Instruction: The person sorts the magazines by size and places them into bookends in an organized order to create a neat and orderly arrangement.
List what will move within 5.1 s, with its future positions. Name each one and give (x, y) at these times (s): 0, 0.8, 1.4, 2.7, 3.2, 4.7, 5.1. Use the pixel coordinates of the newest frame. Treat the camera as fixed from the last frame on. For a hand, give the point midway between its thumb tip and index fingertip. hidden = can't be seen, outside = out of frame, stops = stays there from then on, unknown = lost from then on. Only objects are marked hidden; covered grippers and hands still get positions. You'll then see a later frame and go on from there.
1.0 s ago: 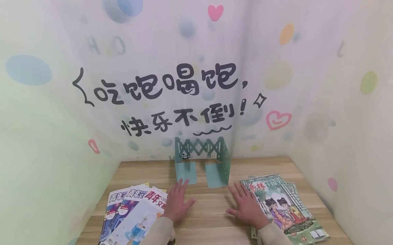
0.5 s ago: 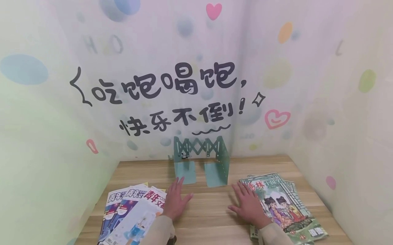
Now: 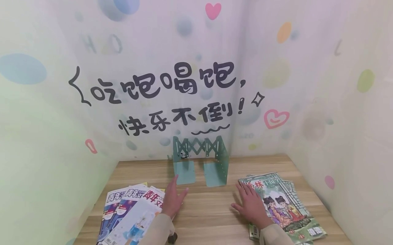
left hand: (182, 181) (176, 178) (176, 172) (175, 163) (174, 159) stops
right hand: (233, 193) (242, 192) (248, 194) (250, 196) (250, 196) (250, 195) (252, 190)

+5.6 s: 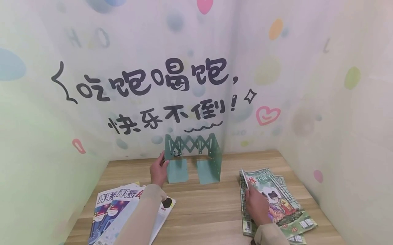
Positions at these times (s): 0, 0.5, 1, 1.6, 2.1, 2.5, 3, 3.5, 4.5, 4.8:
pair of green illustrated magazines: (274, 199) (272, 199) (270, 198) (267, 197) (266, 195) (262, 194) (259, 194) (255, 189) (240, 182) (236, 179)

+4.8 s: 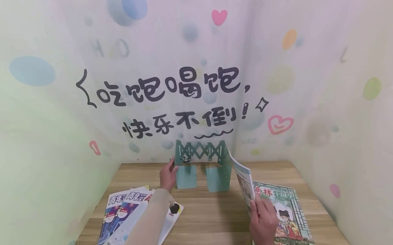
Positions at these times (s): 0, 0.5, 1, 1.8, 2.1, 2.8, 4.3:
pair of green illustrated magazines: (246, 187) (244, 187) (240, 190) (239, 187) (238, 185) (235, 183) (229, 179)
right hand: (252, 196) (250, 197) (249, 199) (250, 194) (249, 191) (246, 187) (243, 180)

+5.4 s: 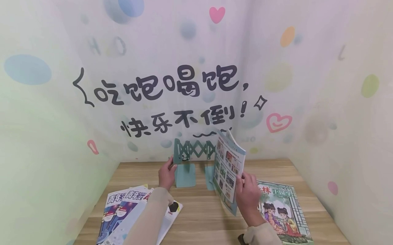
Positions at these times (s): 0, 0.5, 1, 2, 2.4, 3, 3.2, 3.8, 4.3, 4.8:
pair of green illustrated magazines: (229, 171) (227, 168) (223, 164) (225, 161) (223, 160) (218, 157) (213, 157) (210, 156) stops
right hand: (239, 173) (235, 174) (231, 175) (229, 171) (228, 171) (222, 173) (220, 174) (216, 173) (212, 173) (213, 177)

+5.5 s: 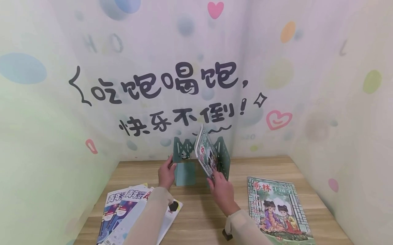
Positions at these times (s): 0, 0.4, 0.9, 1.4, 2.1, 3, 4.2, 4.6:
right hand: (209, 175) (210, 178) (215, 182) (221, 184) (231, 188) (239, 193) (249, 194) (250, 195)

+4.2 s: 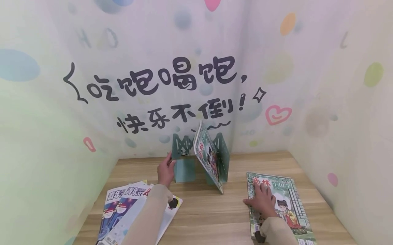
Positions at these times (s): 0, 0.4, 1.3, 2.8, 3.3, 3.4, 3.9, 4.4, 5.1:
green illustrated magazine: (278, 205) (280, 206) (284, 206) (282, 201) (277, 198) (276, 197) (270, 193) (262, 189) (250, 187)
right hand: (248, 190) (250, 191) (254, 188) (256, 182) (255, 180) (255, 180) (251, 178) (248, 177) (241, 177)

